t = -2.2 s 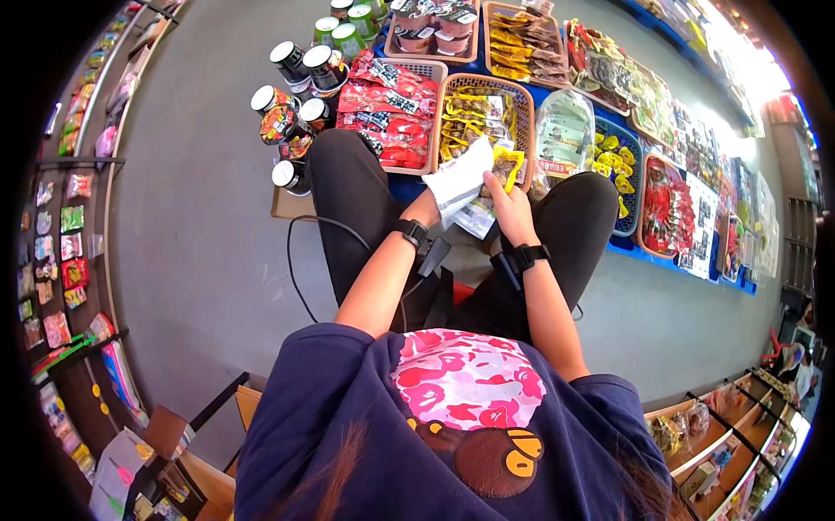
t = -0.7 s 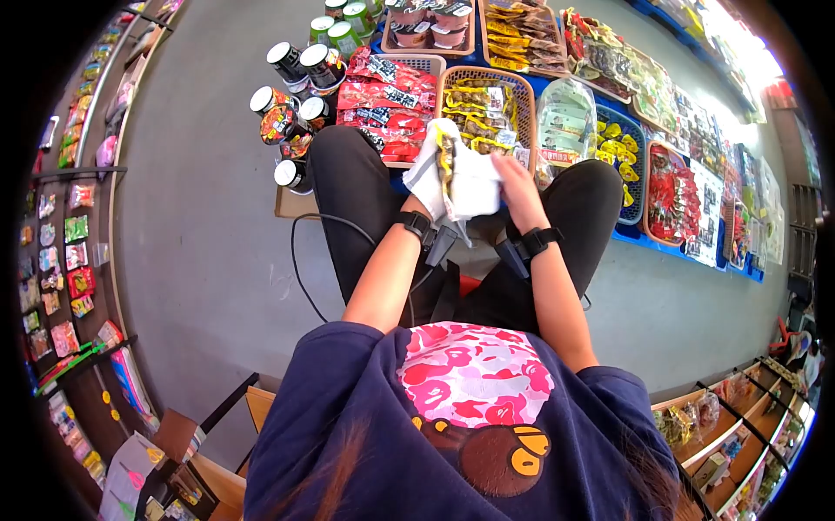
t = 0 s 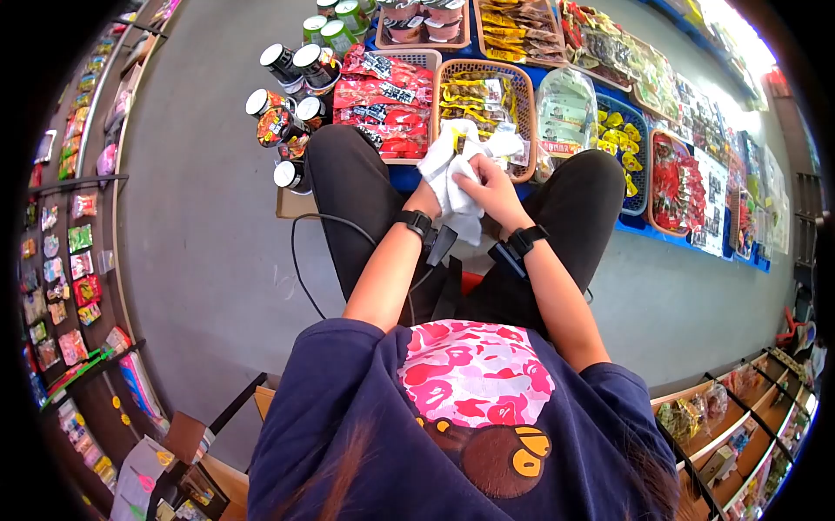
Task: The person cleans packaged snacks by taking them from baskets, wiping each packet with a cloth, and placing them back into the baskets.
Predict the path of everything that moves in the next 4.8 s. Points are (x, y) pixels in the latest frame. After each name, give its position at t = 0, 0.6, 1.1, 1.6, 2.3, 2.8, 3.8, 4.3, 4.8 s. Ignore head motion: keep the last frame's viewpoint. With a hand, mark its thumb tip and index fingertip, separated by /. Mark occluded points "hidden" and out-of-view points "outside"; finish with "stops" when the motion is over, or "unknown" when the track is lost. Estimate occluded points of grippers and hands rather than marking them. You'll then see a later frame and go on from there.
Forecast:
white cloth: (459, 169) (472, 138) (440, 151) (473, 152) (448, 144) (464, 151) (466, 152) (467, 151) (456, 148)
yellow-edged snack packet: (463, 163) (462, 167) (460, 168) (482, 177) (470, 174) (467, 190) (473, 194) (471, 193) (469, 186)
left hand: (449, 128)/(475, 141) (435, 129)/(458, 127) (442, 143)/(454, 134) (473, 143)/(480, 146) (421, 124)/(451, 122) (452, 131)/(468, 134) (451, 132)/(473, 136) (451, 131)/(473, 136) (438, 130)/(461, 130)
right hand: (457, 177)/(468, 174) (496, 158)/(506, 155) (471, 159)/(472, 160) (483, 157)/(480, 159) (467, 174)/(478, 173) (456, 179)/(464, 183) (461, 174)/(462, 175) (461, 174)/(458, 172) (457, 174)/(459, 179)

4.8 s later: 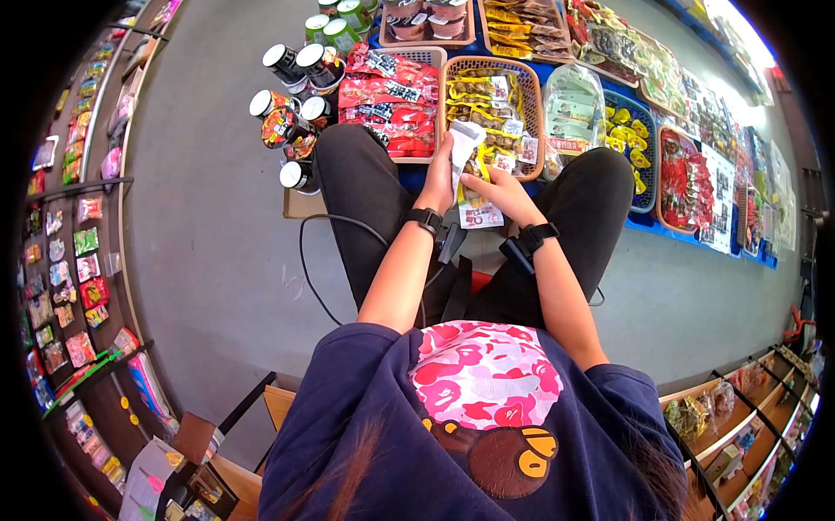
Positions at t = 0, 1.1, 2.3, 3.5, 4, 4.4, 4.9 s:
white cloth: (465, 147) (468, 142) (513, 140) (504, 161) stops
yellow-edged snack packet: (479, 186) (481, 173) stops
left hand: (446, 129)/(470, 129) (473, 139)/(478, 137) (463, 134)/(480, 128) (469, 142)/(485, 143) (473, 134)/(492, 138) (491, 154)/(497, 152) (492, 154)/(496, 150)
right hand: (466, 174)/(468, 179) (482, 168)/(489, 163) (536, 143)/(530, 138) (489, 156)/(489, 143) (492, 156)/(494, 142) stops

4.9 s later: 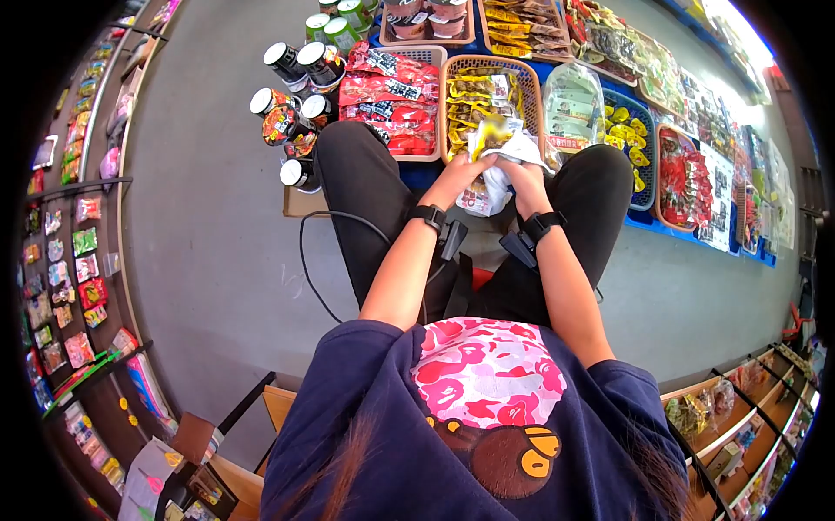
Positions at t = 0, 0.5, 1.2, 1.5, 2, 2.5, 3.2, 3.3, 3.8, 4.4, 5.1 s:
yellow-edged snack packet: (484, 164) (487, 159) (486, 166) (487, 168) (488, 172) (491, 173) (493, 181) (494, 182) (496, 185) (483, 171) (490, 188)
left hand: (493, 151)/(497, 148) (471, 132)/(487, 135) (484, 141)/(485, 139) (485, 144)/(484, 141) (487, 147)/(487, 144) (466, 133)/(480, 137) (488, 157)/(485, 150) (488, 159)/(483, 152) (491, 163)/(481, 159) (460, 133)/(476, 131) (487, 152)/(495, 148)
right hand: (496, 154)/(498, 141) (526, 136)/(516, 129) (519, 136)/(512, 129) (512, 139)/(510, 130) (512, 143)/(516, 132) (515, 143)/(517, 132) (504, 145)/(502, 139) stops

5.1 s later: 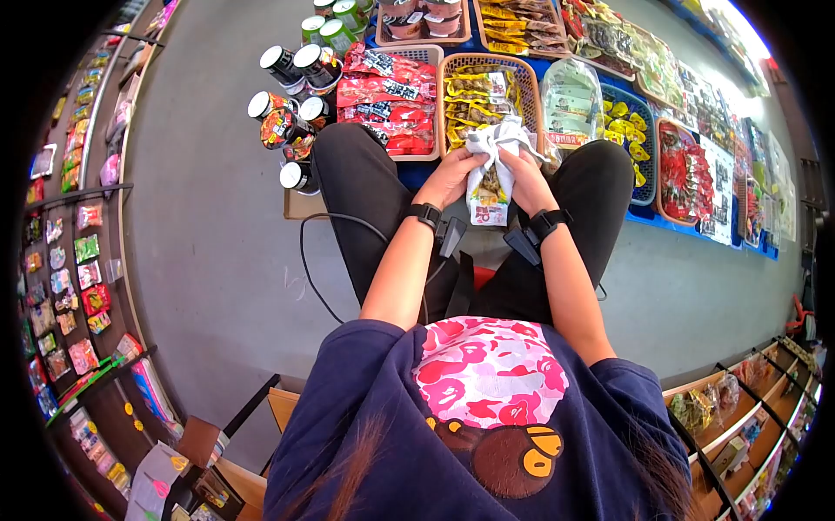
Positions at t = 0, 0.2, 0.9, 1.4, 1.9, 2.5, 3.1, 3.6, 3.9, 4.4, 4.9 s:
white cloth: (497, 150) (494, 150) (486, 149) (482, 148) (449, 154) (459, 143) (459, 128) (457, 123) (456, 115) (436, 101) (425, 159)
yellow-edged snack packet: (489, 186) (487, 188) (485, 194) (482, 163) (460, 157) (530, 122) (529, 101) (506, 82) (505, 70) hidden hidden
yellow-edged snack packet: hidden hidden hidden hidden hidden hidden hidden (469, 82) (469, 77) (477, 61) (462, 126)
left hand: (485, 150)/(493, 146) (485, 152)/(492, 147) (482, 155)/(486, 152) (456, 128)/(465, 122) (431, 137)/(441, 133) (452, 138)/(458, 137) (464, 127)/(470, 126) (469, 124)/(474, 125) (465, 115)/(470, 116) (419, 100)/(430, 94) (407, 126)/(436, 121)
right hand: (500, 144)/(493, 137) (498, 146)/(490, 139) (493, 147)/(488, 140) (514, 134)/(498, 129) (473, 173)/(479, 187) (529, 106)/(534, 113) (516, 114)/(513, 110) (501, 91)/(505, 85) (480, 83)/(478, 76) (477, 96)/(478, 94) (476, 153)/(478, 160)

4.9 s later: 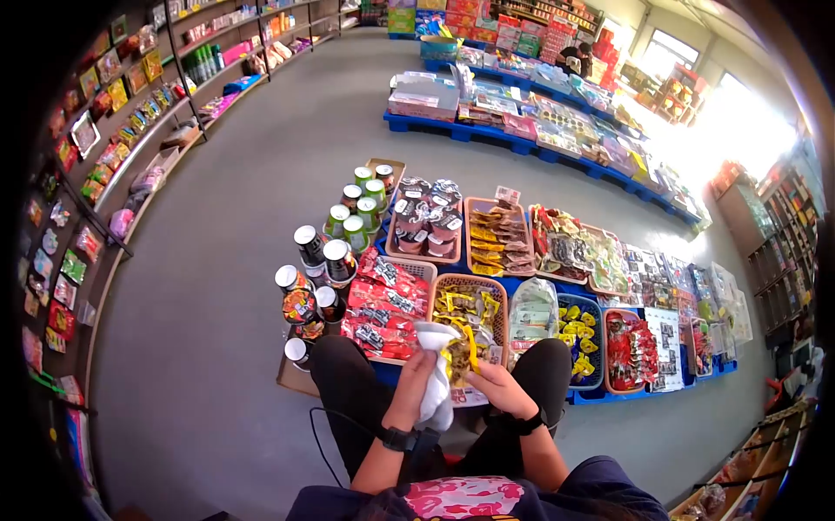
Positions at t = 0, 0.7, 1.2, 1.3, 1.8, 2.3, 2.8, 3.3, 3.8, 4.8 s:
white cloth: (436, 375) (454, 390) (440, 388) (455, 391) (430, 382) (437, 386) (435, 385) (445, 389) (455, 392) (449, 370)
yellow-edged snack packet: (462, 354) (451, 357) (424, 346) (442, 352) (416, 344) (432, 355) (433, 357) (444, 359) (452, 358) (443, 346)
left hand: (429, 352)/(445, 349) (452, 384)/(447, 364) (440, 372)/(440, 362) (456, 383)/(456, 370) (422, 363)/(426, 357) (421, 369)/(425, 365) (433, 374)/(432, 371) (444, 379)/(437, 370) (454, 377)/(455, 380) (446, 353)/(452, 354)
right hand: (470, 373)/(470, 378) (473, 397)/(464, 389) (451, 374)/(444, 378) (446, 385)/(434, 384) (451, 353)/(440, 356) (442, 362)/(435, 353) (439, 363)/(429, 360) (443, 359)/(433, 358) (460, 353)/(448, 358) (472, 346)/(460, 350)

